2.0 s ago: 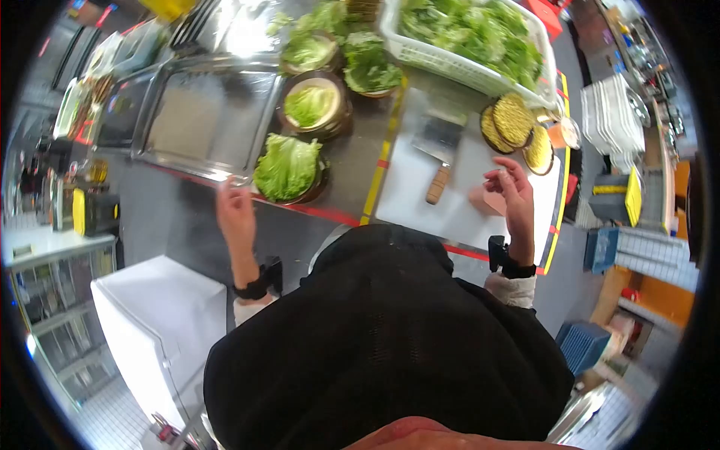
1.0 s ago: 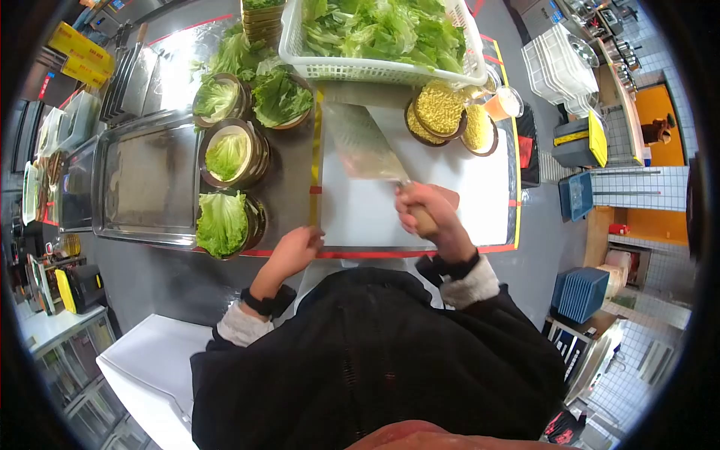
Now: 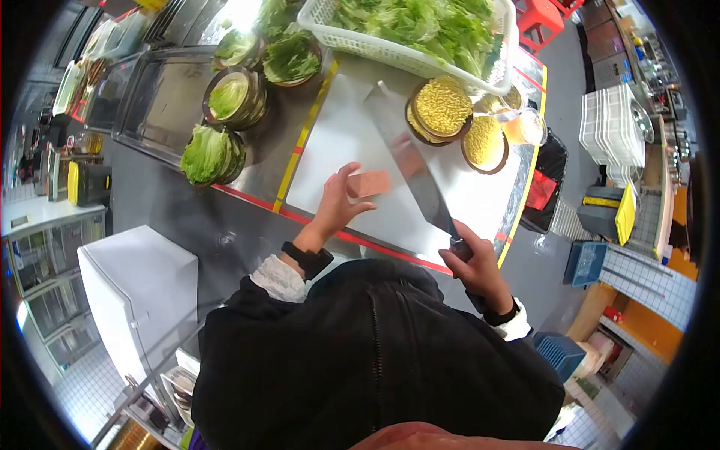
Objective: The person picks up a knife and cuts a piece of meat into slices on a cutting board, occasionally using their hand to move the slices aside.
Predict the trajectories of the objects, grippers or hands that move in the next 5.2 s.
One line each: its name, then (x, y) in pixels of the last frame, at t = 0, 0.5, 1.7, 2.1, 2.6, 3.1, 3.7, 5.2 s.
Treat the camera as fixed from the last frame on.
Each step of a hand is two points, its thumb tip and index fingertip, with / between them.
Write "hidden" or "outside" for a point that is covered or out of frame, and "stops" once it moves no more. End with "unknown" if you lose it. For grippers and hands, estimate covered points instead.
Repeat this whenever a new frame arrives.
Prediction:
cleaver with wooden handle: (414, 166) (355, 187) (355, 177) (356, 178) (357, 178) (358, 178) (356, 179) (379, 147)
left hand: (370, 201)/(357, 167) (302, 155)/(296, 132) (304, 149)/(302, 132) (303, 151)/(302, 133) (304, 150)/(301, 133) (309, 150)/(306, 139) (311, 155)/(308, 143) (308, 193)/(286, 180)
right hand: (442, 254)/(447, 217) (421, 245)/(404, 210) (423, 234)/(419, 211) (424, 232)/(420, 211) (426, 231)/(420, 209) (426, 229)/(420, 208) (413, 220)/(409, 203) (420, 231)/(418, 203)

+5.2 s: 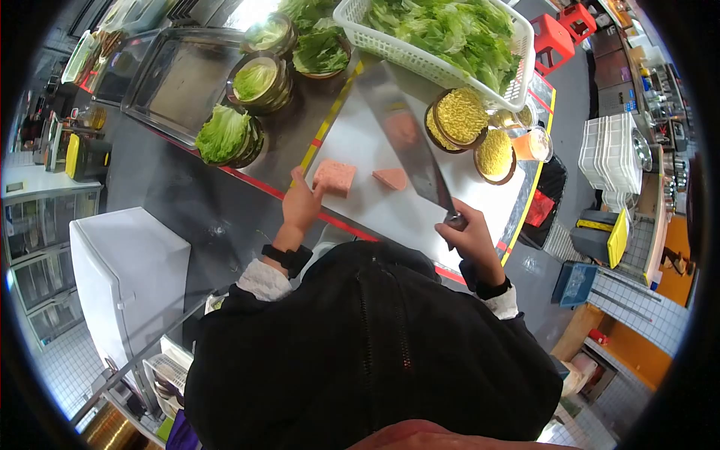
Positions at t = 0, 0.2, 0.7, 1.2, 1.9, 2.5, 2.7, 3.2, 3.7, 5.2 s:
cleaver with wooden handle: (407, 144) (454, 131) (458, 148) (441, 169) (410, 177) (408, 168) (404, 167) (405, 168) (407, 164) (434, 156)
left hand: (324, 184)/(303, 170) (369, 177)/(355, 152) (392, 166)/(382, 158) (378, 201)/(392, 176) (384, 199)/(391, 177) (394, 192)/(403, 176) (401, 191)/(410, 181) (402, 192)/(414, 182) (402, 188)/(411, 175) (406, 161)/(414, 159)
right hand: (438, 227)/(437, 202) (457, 229)/(460, 205) (455, 237)/(463, 212) (447, 235)/(453, 213) (424, 227)/(430, 211) (433, 218)/(432, 211) (436, 221)/(435, 213) (437, 222)/(436, 211) (439, 213)/(436, 208) (471, 199)/(467, 238)

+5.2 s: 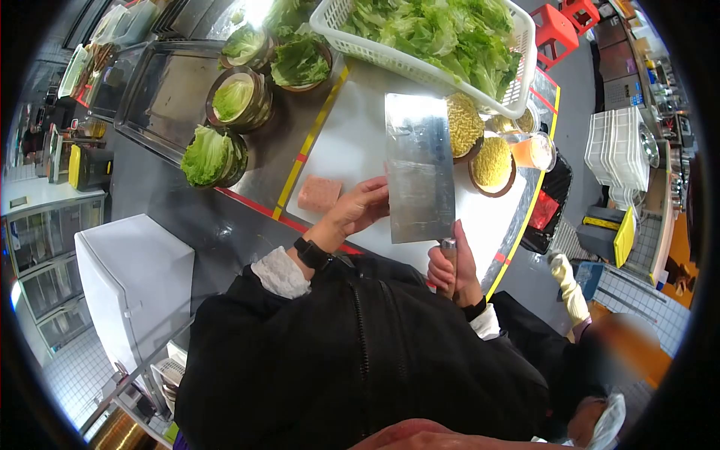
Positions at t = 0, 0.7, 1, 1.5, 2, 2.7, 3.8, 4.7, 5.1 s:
cleaver with wooden handle: (421, 174) (405, 185) (390, 191) (390, 187) (390, 184) (415, 175) (426, 166) (385, 193) (386, 191)
left hand: (388, 184)/(398, 179) (369, 192)/(368, 177) (385, 211)/(395, 200) (387, 208)/(393, 195) (382, 207)/(386, 196) (378, 179)/(396, 178) (344, 158)/(344, 154) (388, 209)/(396, 199) (389, 209)/(397, 197)
right hand: (462, 220)/(455, 264) (431, 243)/(427, 234) (422, 249)/(423, 238) (424, 243)/(423, 231) (420, 233)/(415, 226) (462, 222)/(452, 269) (468, 216)/(451, 263) (420, 250)/(421, 238) (422, 248)/(421, 236)

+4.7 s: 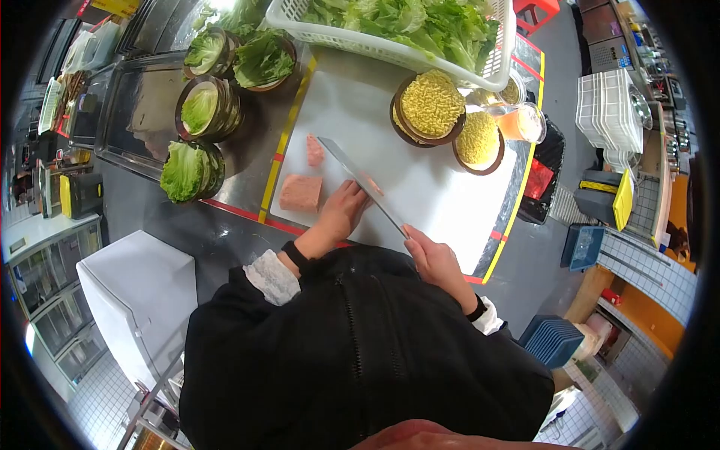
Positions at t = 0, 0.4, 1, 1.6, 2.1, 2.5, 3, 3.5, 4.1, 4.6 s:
cleaver with wooden handle: (364, 186) (365, 184) (363, 175) (395, 155) (397, 161) (410, 154) (367, 183) (364, 186) (363, 180) (374, 173)
left hand: (371, 201)/(378, 189) (372, 201)/(378, 187) (364, 200)/(369, 190) (359, 173)/(362, 166) (356, 175)/(373, 166) (312, 150)/(310, 149) (363, 202)/(365, 188) (370, 203)/(377, 190) (367, 200)/(369, 189) (362, 198)/(363, 188)
right hand: (407, 242)/(407, 228) (408, 240)/(407, 226) (402, 223)/(399, 214) (444, 213)/(435, 253) (449, 206)/(445, 257) (458, 208)/(442, 253) (409, 240)/(408, 226) (405, 242)/(406, 227) (403, 232)/(403, 221) (411, 224)/(403, 229)

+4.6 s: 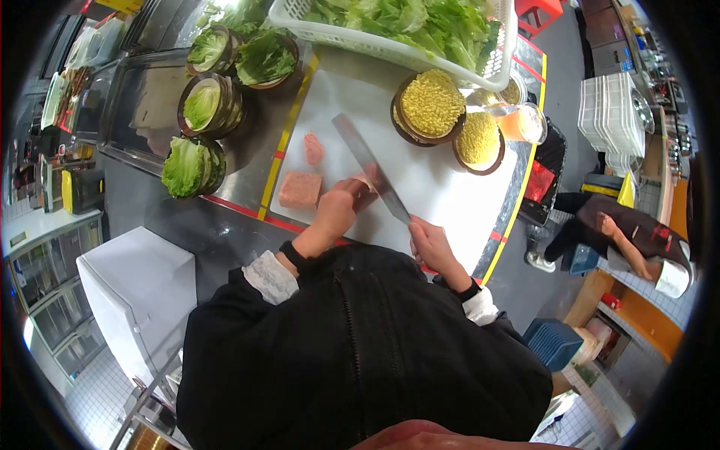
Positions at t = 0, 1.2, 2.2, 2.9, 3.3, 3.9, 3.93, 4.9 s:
cleaver with wooden handle: (374, 171) (396, 153) (394, 159) (380, 167) (367, 177) (368, 174) (368, 174) (391, 147)
left hand: (361, 196)/(362, 186) (308, 146)/(303, 140) (372, 195)/(371, 175) (361, 201)/(365, 178) (369, 196)/(377, 184) (368, 195)/(378, 183) (368, 195)/(377, 183) (363, 167)/(369, 165)
right hand: (409, 222)/(402, 228) (443, 208)/(427, 247) (426, 217)/(417, 225) (413, 226)/(410, 226) (406, 238)/(409, 230) (406, 236)/(409, 228) (406, 235)/(409, 227) (437, 208)/(421, 234)

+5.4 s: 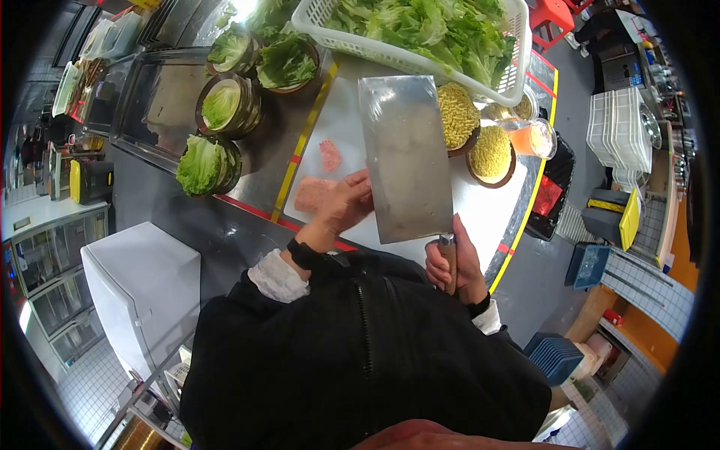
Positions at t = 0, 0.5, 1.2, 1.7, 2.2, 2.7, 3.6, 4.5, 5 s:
cleaver with wooden handle: (407, 164) (417, 162) (377, 188) (380, 183) (379, 175) (410, 159) (416, 161) (379, 188) (379, 179)
left hand: (371, 175)/(385, 174) (324, 161)/(315, 156) (379, 204)/(390, 195) (381, 203)/(391, 191) (376, 202)/(385, 190) (370, 171)/(379, 168) (317, 155)/(310, 148) (381, 204)/(387, 191) (378, 201)/(384, 188)
right hand: (457, 213)/(451, 263) (452, 223)/(438, 249) (411, 249)/(418, 239) (413, 243)/(417, 235) (409, 228)/(410, 222) (458, 215)/(444, 263) (454, 222)/(438, 250) (412, 250)/(416, 237) (407, 232)/(410, 225)

